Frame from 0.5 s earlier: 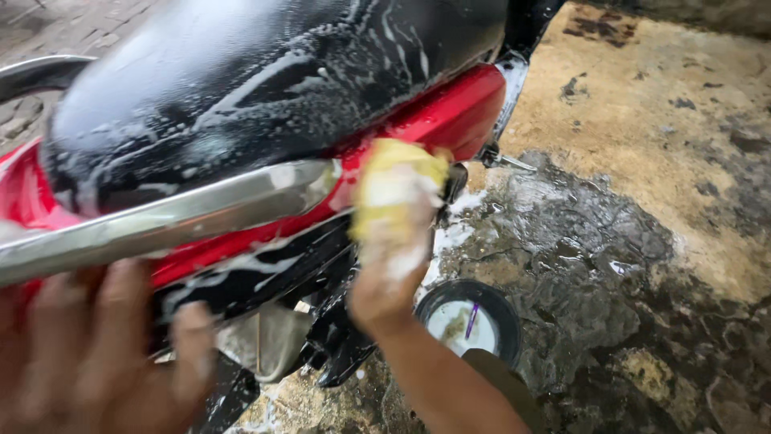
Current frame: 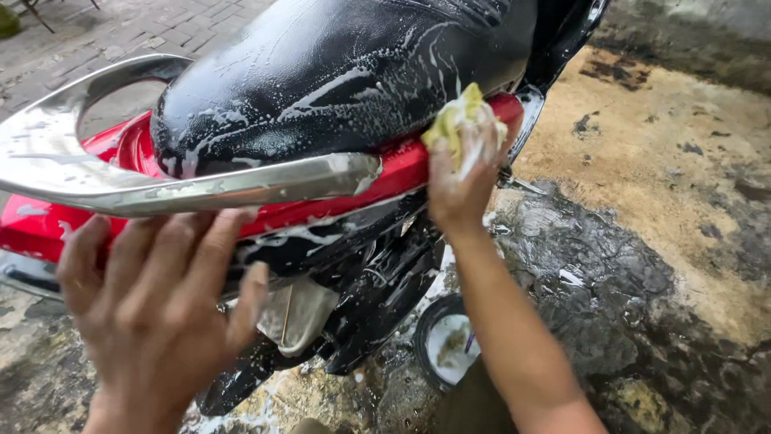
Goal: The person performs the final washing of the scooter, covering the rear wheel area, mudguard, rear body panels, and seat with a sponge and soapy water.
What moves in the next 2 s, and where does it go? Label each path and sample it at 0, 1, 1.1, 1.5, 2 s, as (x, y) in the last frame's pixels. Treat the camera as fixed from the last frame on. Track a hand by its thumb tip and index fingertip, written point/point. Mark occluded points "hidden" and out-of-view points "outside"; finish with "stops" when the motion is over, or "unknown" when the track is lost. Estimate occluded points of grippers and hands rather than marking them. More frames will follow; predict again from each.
yellow soapy sponge: (463, 124) (477, 11) (450, 31) (521, 12) (542, 59)
left hand: (267, 261)/(228, 219) (180, 251)/(164, 227) (183, 255)/(160, 221) (168, 272)/(135, 226) (200, 261)/(154, 214)
right hand: (449, 141)/(457, 126) (477, 45)/(481, 10) (447, 90)/(449, 40) (517, 45)/(515, 9) (540, 74)/(533, 74)

